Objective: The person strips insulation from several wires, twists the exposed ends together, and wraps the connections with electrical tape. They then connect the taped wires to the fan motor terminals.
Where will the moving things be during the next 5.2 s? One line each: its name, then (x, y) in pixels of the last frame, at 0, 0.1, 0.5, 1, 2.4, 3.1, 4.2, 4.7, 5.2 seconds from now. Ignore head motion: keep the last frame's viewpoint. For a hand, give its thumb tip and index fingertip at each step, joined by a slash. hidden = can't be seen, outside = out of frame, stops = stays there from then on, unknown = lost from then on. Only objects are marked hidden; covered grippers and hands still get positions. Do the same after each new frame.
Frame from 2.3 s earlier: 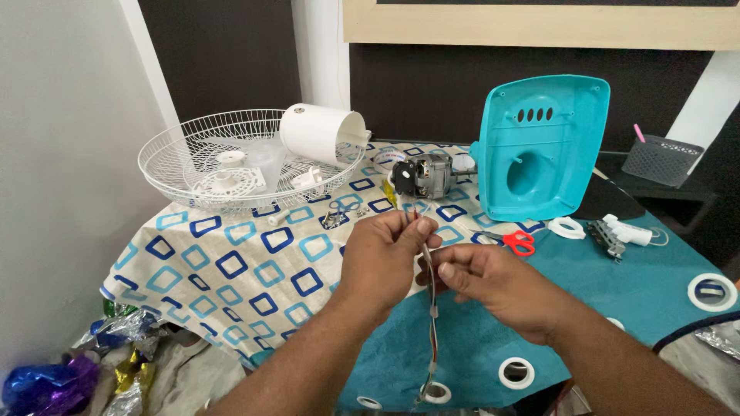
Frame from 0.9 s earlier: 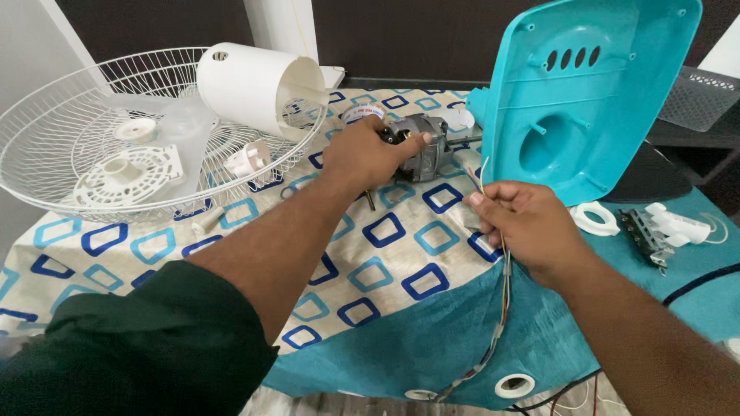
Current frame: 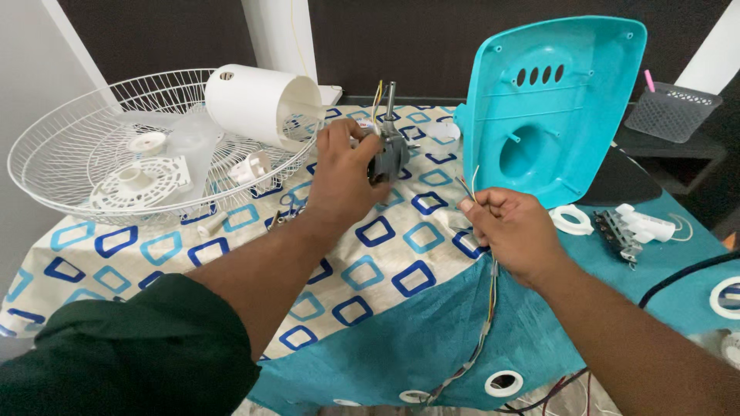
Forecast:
grey metal fan motor: (387, 153) (384, 154) (380, 155) (377, 150) (366, 149) stops
taped multicoloured wire bundle: (493, 298) (493, 299) (493, 295) (493, 296) (469, 292) (460, 287) (458, 295) (458, 297) (461, 291)
left hand: (386, 189)/(382, 151) (376, 186)/(380, 152) (365, 183)/(376, 139) (383, 163)/(376, 133) (396, 184)/(398, 173) (395, 188)/(400, 188) (403, 187)/(403, 200) (394, 190)/(404, 191) (401, 186)/(403, 197)
right hand: (462, 205)/(460, 214) (462, 205)/(461, 216) (460, 206)/(459, 215) (461, 203)/(458, 214) (420, 194)/(417, 198) (408, 197)/(407, 206) (410, 200)/(406, 206) (410, 195)/(406, 206) (439, 174)/(429, 184)

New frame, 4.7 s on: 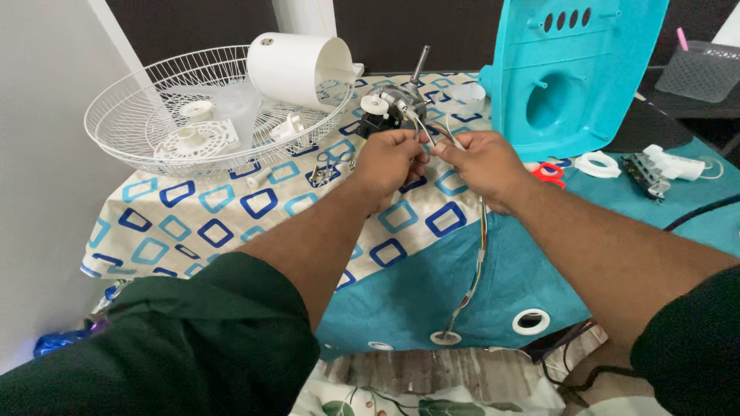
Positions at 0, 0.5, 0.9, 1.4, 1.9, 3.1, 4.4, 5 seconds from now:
taped multicoloured wire bundle: (482, 239) (484, 236) (485, 237) (483, 238) (480, 239) (463, 241) (448, 240) (447, 242)
left hand: (421, 144)/(430, 145) (428, 139)/(430, 149) (424, 142)/(432, 144) (428, 128)/(438, 139) (442, 139)/(438, 144) (436, 145)/(434, 130) (436, 107)/(424, 100) (415, 121)/(417, 112)
right hand: (436, 146)/(432, 157) (463, 126)/(453, 138) (451, 152)/(445, 158) (448, 160)/(442, 154) (441, 166)/(445, 162) (441, 154)/(443, 162) (446, 161)/(448, 155) (447, 161)/(449, 155)

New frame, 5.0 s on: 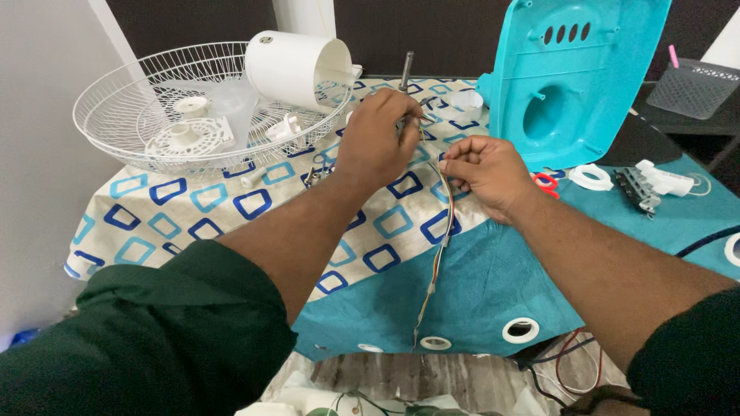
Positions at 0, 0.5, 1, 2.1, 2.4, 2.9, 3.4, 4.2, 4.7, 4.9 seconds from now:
taped multicoloured wire bundle: (442, 247) (441, 247) (441, 248) (448, 245) (454, 245) (454, 247) (455, 246) stops
left hand: (413, 125)/(415, 116) (416, 140)/(424, 128) (417, 136)/(422, 128) (427, 149)/(427, 147) (424, 146)/(425, 146) (428, 143)/(427, 141) (427, 146)/(423, 139) (430, 144)/(430, 141) stops
right hand: (444, 166)/(446, 160) (443, 166)/(444, 160) (441, 166)/(442, 160) (441, 159)/(439, 159) (436, 150)/(440, 146) (430, 151)/(432, 148) (433, 153)/(435, 145) (434, 149)/(437, 142) (434, 140)/(427, 127) (438, 139)/(431, 128)

